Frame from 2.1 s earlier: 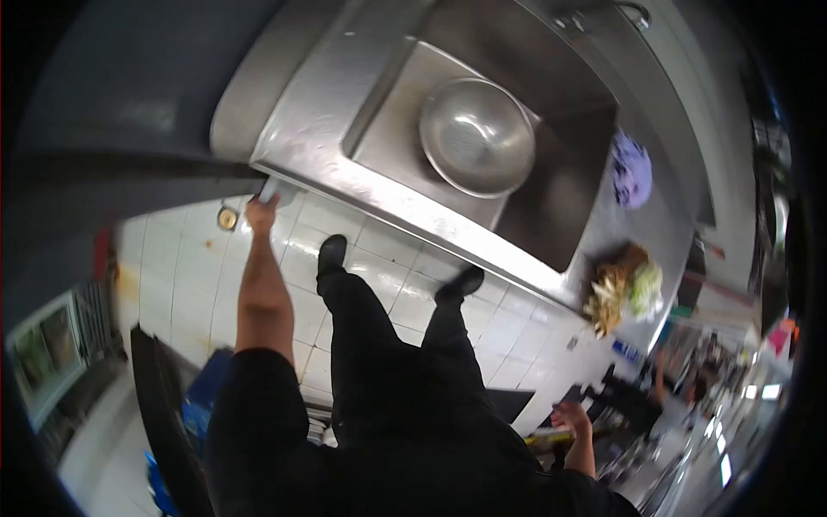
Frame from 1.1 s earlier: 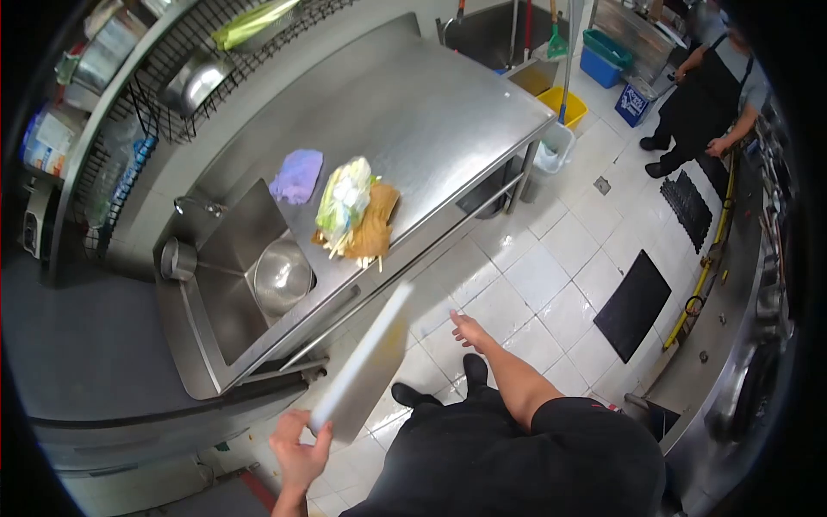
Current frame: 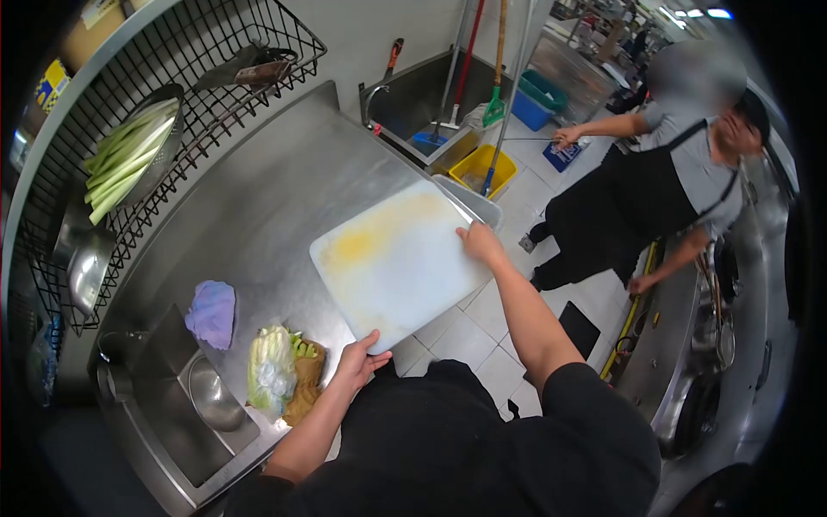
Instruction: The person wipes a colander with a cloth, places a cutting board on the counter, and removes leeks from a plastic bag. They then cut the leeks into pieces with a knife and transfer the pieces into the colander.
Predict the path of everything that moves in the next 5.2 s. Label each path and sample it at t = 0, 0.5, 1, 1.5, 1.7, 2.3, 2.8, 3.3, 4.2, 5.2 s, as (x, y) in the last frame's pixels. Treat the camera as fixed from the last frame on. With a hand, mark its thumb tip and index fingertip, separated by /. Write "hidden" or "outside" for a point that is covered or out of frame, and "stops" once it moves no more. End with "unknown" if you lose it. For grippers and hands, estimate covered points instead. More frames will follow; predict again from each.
white cutting board: (401, 262) (388, 240) stops
large steel colander: (215, 392) (215, 392) (215, 392) (215, 392) (215, 392) (215, 392) (227, 389) (199, 388) (160, 428) (152, 416)
purple cloth: (211, 314) (211, 314) (211, 314) (211, 314) (211, 314) (211, 314) (211, 314) (177, 306) (187, 426) (182, 440)
clear plastic bag: (271, 368) (271, 368) (271, 368) (271, 360) (271, 353) (278, 297) stops
bunch of leek stalks: (270, 364) (270, 364) (270, 364) (271, 353) (274, 350) (278, 298) stops
left hand: (374, 326)/(378, 332) (366, 299)/(348, 310) (373, 302)/(347, 300) (282, 381)/(242, 364) (261, 378)/(237, 357) (202, 375)/(203, 371) (231, 416)/(241, 419) (208, 420)/(205, 415) (182, 468)/(172, 463) (165, 461)/(144, 449)
right hand: (456, 226)/(470, 230) (442, 221)/(450, 206) (394, 189)/(395, 172) (297, 377)/(293, 365) (307, 377)/(309, 363) (312, 338)/(319, 331) (201, 330)/(185, 311) (162, 313)/(168, 295) (176, 425)/(176, 430) (188, 440)/(174, 439)

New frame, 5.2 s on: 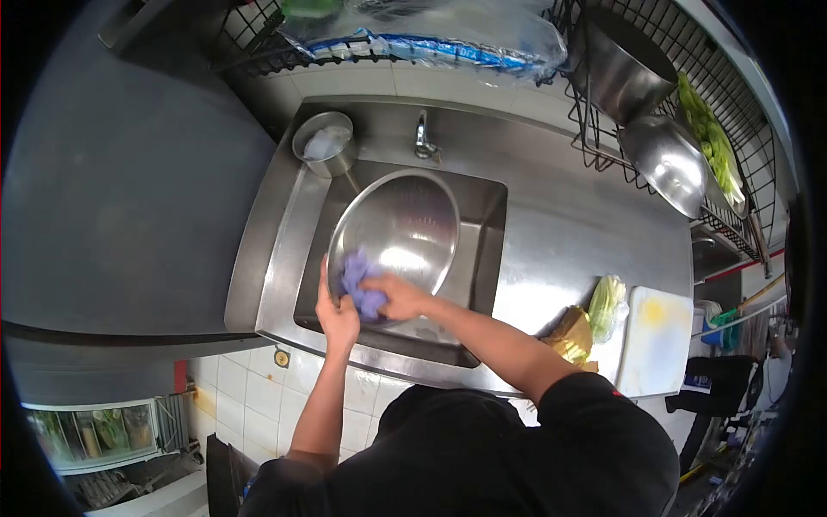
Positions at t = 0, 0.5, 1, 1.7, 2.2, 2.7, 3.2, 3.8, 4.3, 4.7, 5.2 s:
large steel colander: (394, 246) (351, 247) (368, 248) (502, 234) (679, 246) stops
purple cloth: (362, 284) (478, 221) (428, 317) (661, 277) stops
clear plastic bag: (607, 308) (607, 308) (607, 308) (607, 308) (607, 308) (607, 308) (607, 308) (607, 308) (611, 306) (622, 321) (658, 357)
bunch of leek stalks: (605, 308) (605, 308) (605, 308) (605, 308) (605, 308) (605, 308) (605, 308) (605, 308) (612, 299) (621, 324) (659, 357)
wooden-handled knife: (750, 217) (750, 217) (750, 217) (750, 217) (750, 217) (750, 217) (750, 217) (748, 205) (763, 286) (670, 335) (689, 325)
left hand: (341, 297)/(326, 258) (316, 305)/(304, 285) (337, 300)/(326, 291) (456, 280)/(448, 267) (670, 258)/(659, 244) (688, 273)/(670, 274) (640, 317)/(633, 307) (580, 371)/(572, 322) (613, 320)/(612, 292) (627, 322)/(624, 306) (666, 356)/(664, 348)
right hand: (385, 299)/(365, 279) (490, 220)/(473, 210) (428, 267)/(398, 275) (676, 313)/(668, 308) (659, 402)/(653, 403) (668, 390)/(664, 390) (765, 315)/(768, 311) (753, 226)/(760, 214) (756, 325)/(770, 315) (663, 373)/(672, 369) (653, 366)/(657, 345)

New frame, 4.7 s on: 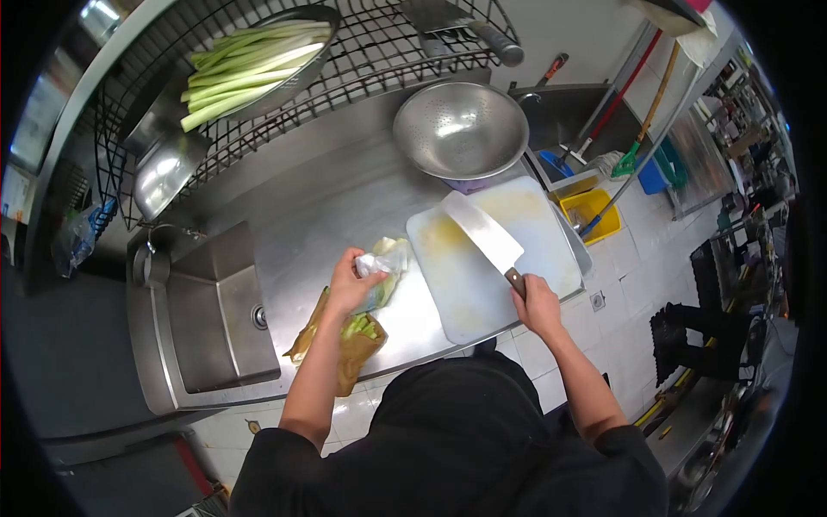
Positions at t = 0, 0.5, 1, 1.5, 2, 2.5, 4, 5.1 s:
clear plastic bag: (379, 271) (451, 286) (485, 282) (439, 259) (475, 258) (469, 251) (517, 259) (475, 215)
bunch of leek stalks: (382, 274) (454, 284) (485, 299) (451, 294) (491, 281) (478, 275) (504, 267) (486, 266)
wooden-handled knife: (488, 240) (501, 214) stops
left hand: (384, 270)/(370, 256) (451, 281)/(435, 275) (456, 299)/(438, 282) (413, 286)/(419, 285) (412, 267)/(414, 266) (449, 280)/(447, 282) (469, 249)/(450, 251) (464, 232)/(452, 234)
right hand: (511, 289)/(524, 277) (456, 298)/(443, 271) (500, 250)/(487, 264) (467, 259)/(463, 242) (510, 239)/(517, 227) (501, 278)/(497, 264) (542, 230)/(543, 228) (519, 213)/(513, 192)

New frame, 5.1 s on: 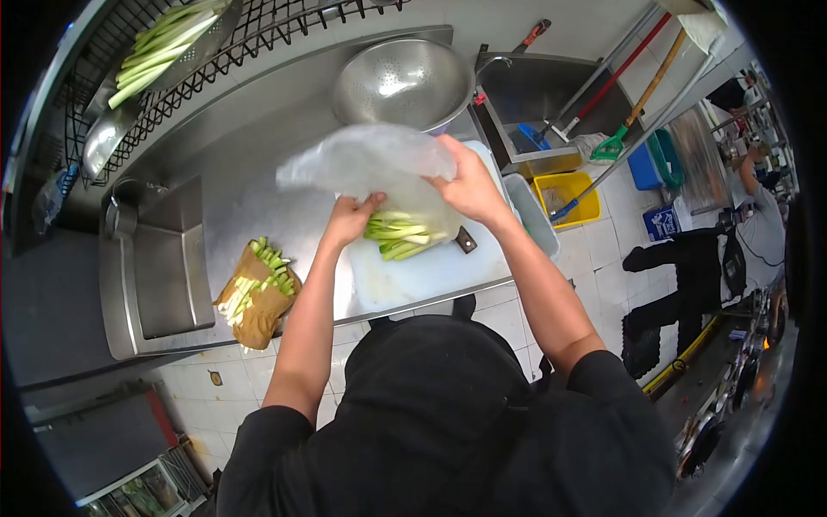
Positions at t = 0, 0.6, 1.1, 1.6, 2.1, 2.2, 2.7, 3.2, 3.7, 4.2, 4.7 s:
clear plastic bag: (381, 174) (427, 132) (454, 125) (451, 108) (479, 106) (486, 115) (600, 164) (542, 214) (528, 215) stops
bunch of leek stalks: (403, 233) (404, 233) (412, 228) (413, 228) (413, 228) (413, 228) (419, 221) (434, 221) (408, 217) (344, 239) (325, 237)
wooden-handled knife: (463, 237) (463, 237) (463, 237) (463, 237) (463, 237) (463, 237) (463, 237) (463, 237) (463, 237) (463, 237) (409, 192)
left hand: (383, 193)/(376, 194) (403, 207)/(398, 185) (394, 192)/(389, 187) (386, 185)/(386, 185) (386, 180)/(380, 169) (386, 180)/(378, 165) (419, 188)/(397, 154) (450, 254)/(419, 193) (417, 248)/(409, 196) (360, 263)/(346, 216) (346, 258)/(324, 217)
right hand: (428, 174)/(423, 150) (442, 179)/(438, 169) (463, 151)/(462, 139) (457, 135)/(455, 124) (495, 113)/(490, 104) (504, 115)/(498, 109) (605, 191)/(606, 183) (563, 214)/(571, 206) (465, 221)/(460, 203) (395, 232)/(398, 216) (450, 232)/(464, 236)

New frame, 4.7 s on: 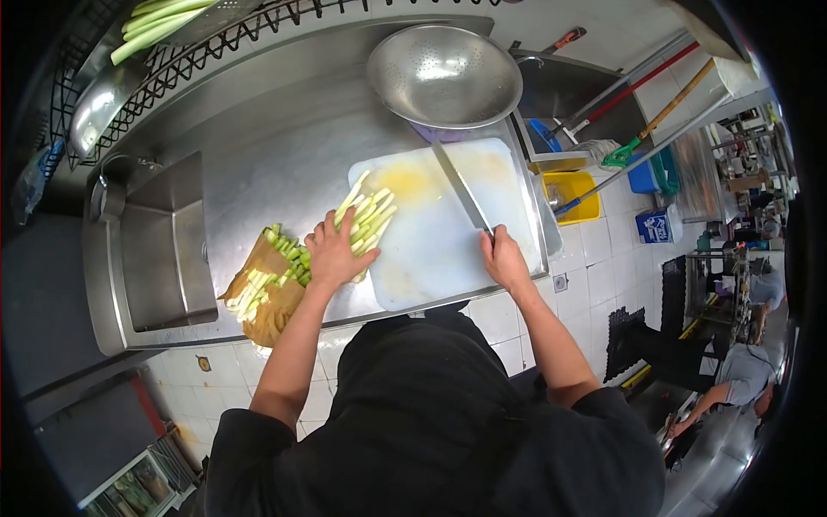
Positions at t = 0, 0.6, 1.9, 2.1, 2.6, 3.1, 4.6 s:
wooden-handled knife: (463, 193) (516, 220) (566, 237) (554, 235) (554, 235) (551, 238) (564, 252)
small bundle of three leek stalks: hidden hidden (472, 233) (470, 236) (458, 243) (466, 232) (480, 250)
left hand: (374, 251)/(350, 206) (375, 245)/(351, 206) (449, 245)/(454, 219) (441, 241)/(443, 223) (378, 254)/(380, 245) (462, 228)/(459, 215) (487, 248)/(491, 232)
right hand: (483, 231)/(494, 235) (501, 251)/(510, 257) (532, 264)/(534, 245) (518, 268)/(521, 247) (518, 265)/(521, 260) (518, 261)/(520, 257) (526, 289)/(529, 281)

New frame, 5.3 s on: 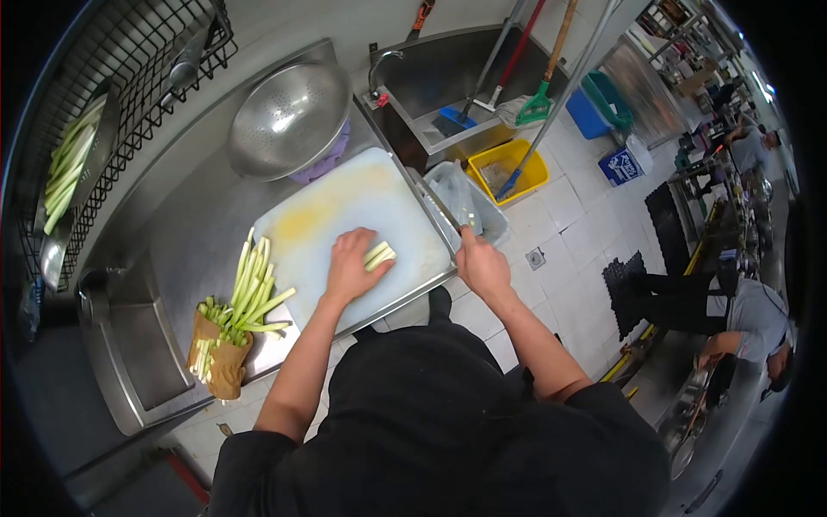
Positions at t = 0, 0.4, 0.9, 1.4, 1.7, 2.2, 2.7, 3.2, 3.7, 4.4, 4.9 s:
wooden-handled knife: (437, 207) (405, 215) (405, 212) (383, 234) (383, 237) (382, 234) (377, 234) (378, 247) (363, 233) (359, 240) (378, 274)
small bundle of three leek stalks: (372, 260) (366, 270) (370, 270) (375, 263) (375, 263) (372, 260) (376, 262) (373, 263) (365, 263) (362, 267) (357, 271)
left hand: (384, 263)/(372, 234) (370, 295)/(350, 256) (373, 287)/(354, 254) (378, 270)/(376, 249) (379, 269)/(376, 248) (382, 267)/(381, 252) (380, 268)/(377, 248) (377, 266)/(374, 251) (370, 271)/(362, 251) (368, 271)/(361, 251) (363, 275)/(357, 256)
right hand: (461, 249)/(466, 236) (431, 251)/(436, 243) (427, 241)/(433, 236) (415, 273)/(420, 265) (411, 278)/(415, 269) (409, 276)/(414, 268) (411, 274)/(416, 268) (417, 291)/(416, 284) (404, 277)/(402, 267) (395, 277)/(396, 269) (422, 312)/(419, 302)

